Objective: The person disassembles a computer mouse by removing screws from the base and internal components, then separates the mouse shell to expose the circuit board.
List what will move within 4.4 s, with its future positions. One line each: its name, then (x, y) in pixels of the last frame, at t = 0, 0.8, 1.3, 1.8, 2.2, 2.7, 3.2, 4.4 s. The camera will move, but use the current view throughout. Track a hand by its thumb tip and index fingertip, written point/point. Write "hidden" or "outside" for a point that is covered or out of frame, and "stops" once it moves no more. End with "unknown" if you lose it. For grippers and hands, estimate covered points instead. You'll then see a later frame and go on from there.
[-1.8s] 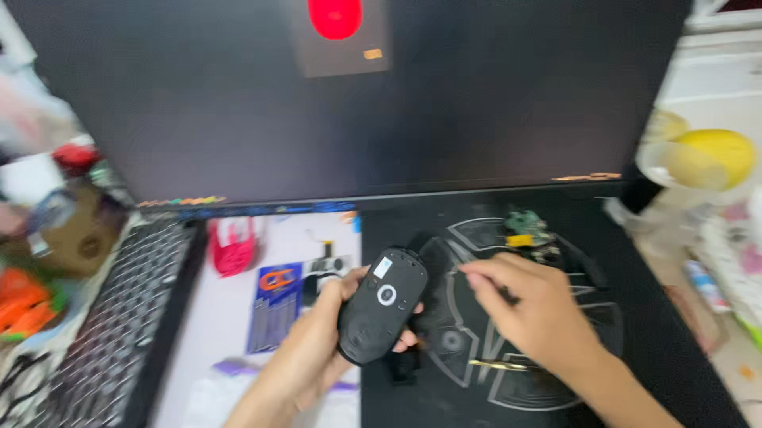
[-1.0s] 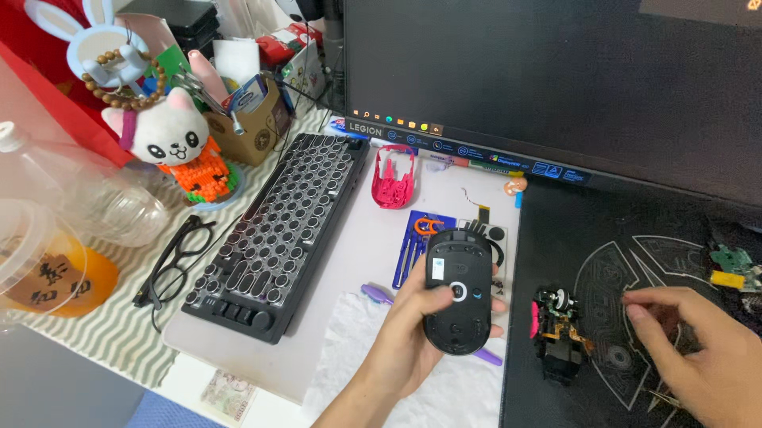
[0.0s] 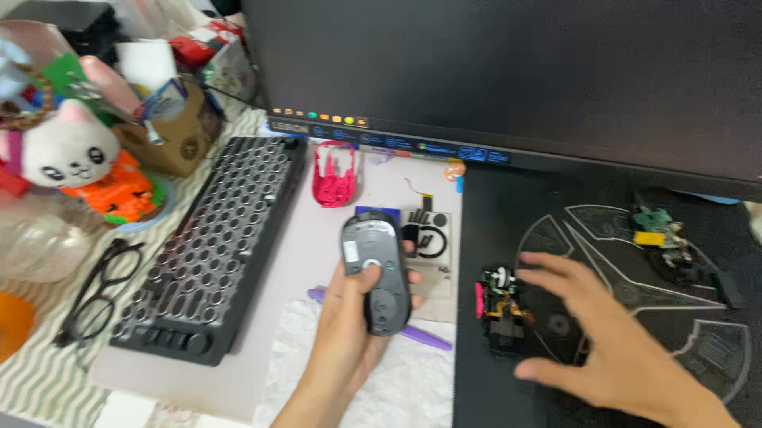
black computer mouse: (376, 273) (359, 269) (326, 266) (317, 269) (317, 271) (318, 270) (334, 266) (341, 264)
black mouse inner assembly with scroll wheel: (502, 309) (511, 207) (488, 200) stops
left hand: (384, 268)/(389, 239) (365, 262)/(375, 231) (321, 259)/(338, 231) (309, 263)/(329, 238) (311, 265)/(329, 240) (311, 262)/(326, 239) (334, 258)/(332, 245) (339, 255)/(339, 242)
right hand: (521, 360)/(521, 274) (495, 246)/(501, 170) (454, 258)/(445, 245) (414, 289)/(398, 284) (411, 278)/(400, 280) (408, 283)/(399, 288) (417, 285)/(397, 292) (462, 290)/(439, 303)

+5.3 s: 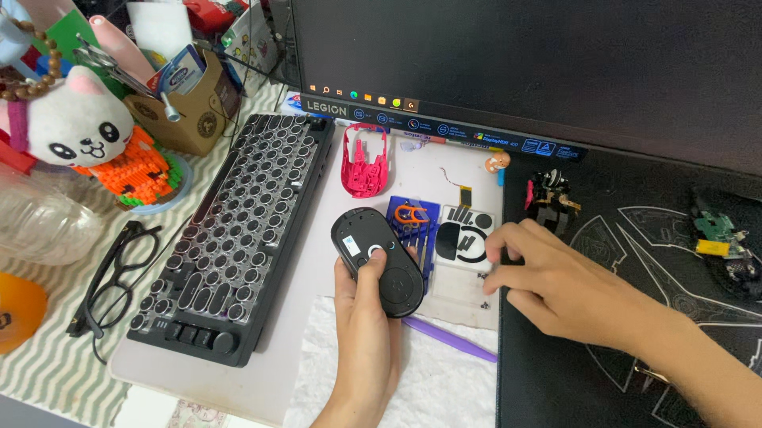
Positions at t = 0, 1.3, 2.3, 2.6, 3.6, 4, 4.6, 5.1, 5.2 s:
black computer mouse: (377, 262) (340, 271) (309, 274) (313, 271) stops
left hand: (376, 253)/(372, 235) (299, 269)/(342, 231) (284, 271)/(305, 234) (289, 270)/(310, 232) (291, 269)/(316, 230) (295, 270)/(317, 230) stops
right hand: (509, 281)/(489, 292) (512, 275)/(478, 276) (420, 207)/(427, 214) (455, 261)/(473, 275) (518, 302)/(457, 291) (509, 306)/(463, 292) (509, 303)/(468, 297) (506, 299)/(472, 290) (500, 303)/(470, 287)

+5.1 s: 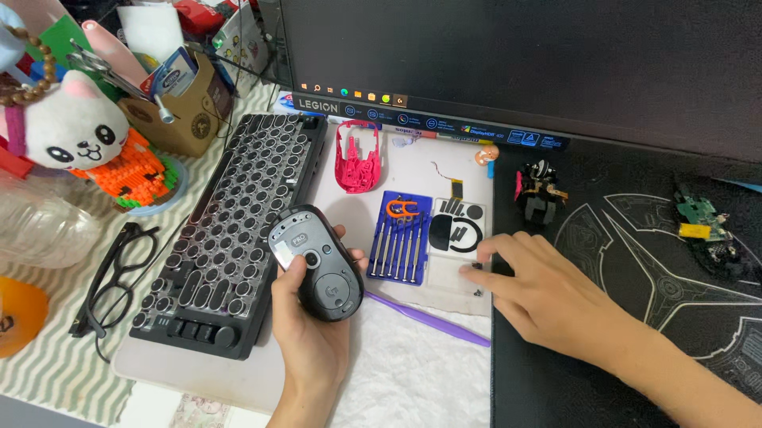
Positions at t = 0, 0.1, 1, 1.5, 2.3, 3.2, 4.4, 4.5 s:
right hand: (497, 284)/(465, 277) (492, 288)/(463, 275) (456, 282)/(453, 280) (452, 283)/(475, 282) (526, 267)/(509, 259) (503, 296)/(459, 287) (413, 217)/(406, 210) (398, 215)/(393, 208)

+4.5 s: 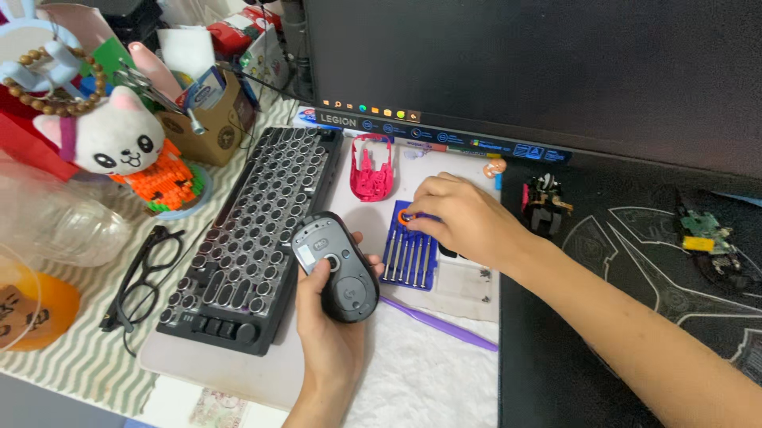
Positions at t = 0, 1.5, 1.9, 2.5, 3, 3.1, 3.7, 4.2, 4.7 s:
black computer mouse: (336, 267) (338, 267) (336, 267) (364, 264) (317, 268) (300, 264) (242, 261) (291, 265) (356, 282)
orange keycap puller: (408, 218) (467, 281) stops
gold screwdriver: (700, 374) (700, 374) (700, 374) (680, 372) (629, 340) (612, 336) hidden hidden hidden
left hand: (323, 263)/(333, 232) (326, 263)/(336, 233) (325, 263)/(333, 232) (326, 254)/(363, 223) (284, 253)/(327, 227) (265, 253)/(315, 227) (190, 250)/(243, 213) (242, 251)/(289, 222) (307, 254)/(373, 244)
right hand: (411, 221)/(406, 214) (498, 292)/(480, 286) (484, 310)/(472, 292) (670, 384)/(661, 373) (613, 341)/(615, 332) (595, 319)/(592, 299) (462, 282)/(464, 281) (425, 230)/(418, 222) (399, 238)/(405, 229)

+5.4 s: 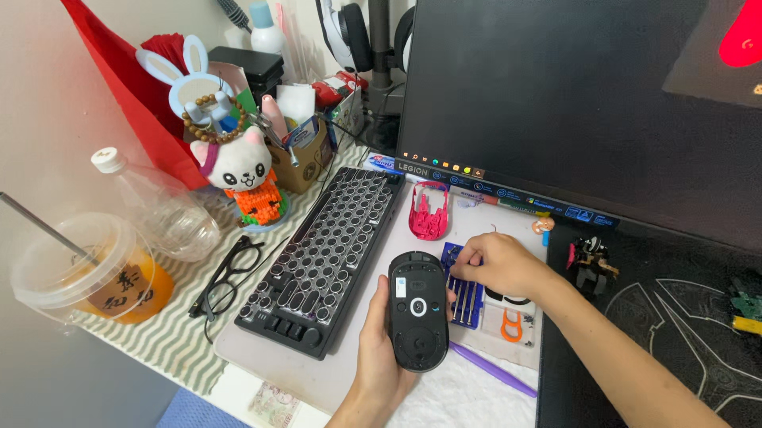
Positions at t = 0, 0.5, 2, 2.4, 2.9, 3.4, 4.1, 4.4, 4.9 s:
black computer mouse: (418, 311) (415, 310) (477, 265) (483, 271) stops
silver precision screwdriver: (457, 283) (452, 287) (540, 279) (533, 288) (537, 291) (537, 293) (521, 290) (519, 291) (514, 295)
left hand: (383, 278)/(441, 276) (380, 279)/(437, 275) (449, 227)/(498, 236) (455, 235)/(502, 243) (455, 235)/(504, 243) (461, 239)/(507, 247) (463, 237)/(501, 246) (468, 239)/(502, 246) (472, 241)/(489, 256)
right hand: (453, 272)/(458, 274) (439, 296)/(448, 287) (539, 277)/(526, 284) (523, 288)/(523, 285) (526, 288)/(528, 289) (525, 291)/(536, 301) (540, 309)/(526, 299) (520, 304)/(528, 303) (513, 306)/(510, 295)

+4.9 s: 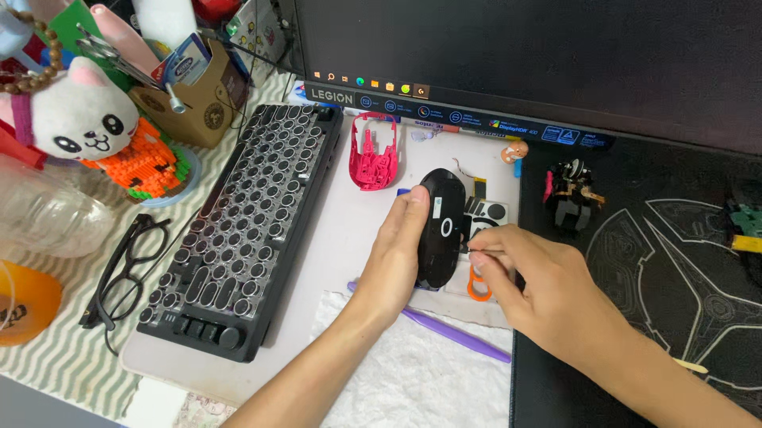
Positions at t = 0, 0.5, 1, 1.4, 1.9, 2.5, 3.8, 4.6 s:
black computer mouse: (439, 228) (444, 230) (448, 232) (452, 233) (458, 232) (445, 226) (453, 244) (471, 261)
silver precision screwdriver: (479, 250) (479, 254) (475, 254) (463, 257) (469, 264) (463, 277) (542, 248) (552, 215)
left hand: (419, 190)/(445, 204) (426, 197)/(443, 209) (433, 202)/(448, 210) (441, 205)/(456, 210) (454, 214)/(464, 208) (433, 200)/(448, 203) (413, 191)/(483, 209) (443, 204)/(515, 233)
right hand: (478, 263)/(473, 250) (476, 269)/(470, 261) (478, 266)/(472, 256) (477, 268)/(468, 260) (480, 269)/(465, 265) (471, 285)/(469, 280) (535, 251)/(500, 272) (547, 216)/(557, 200)

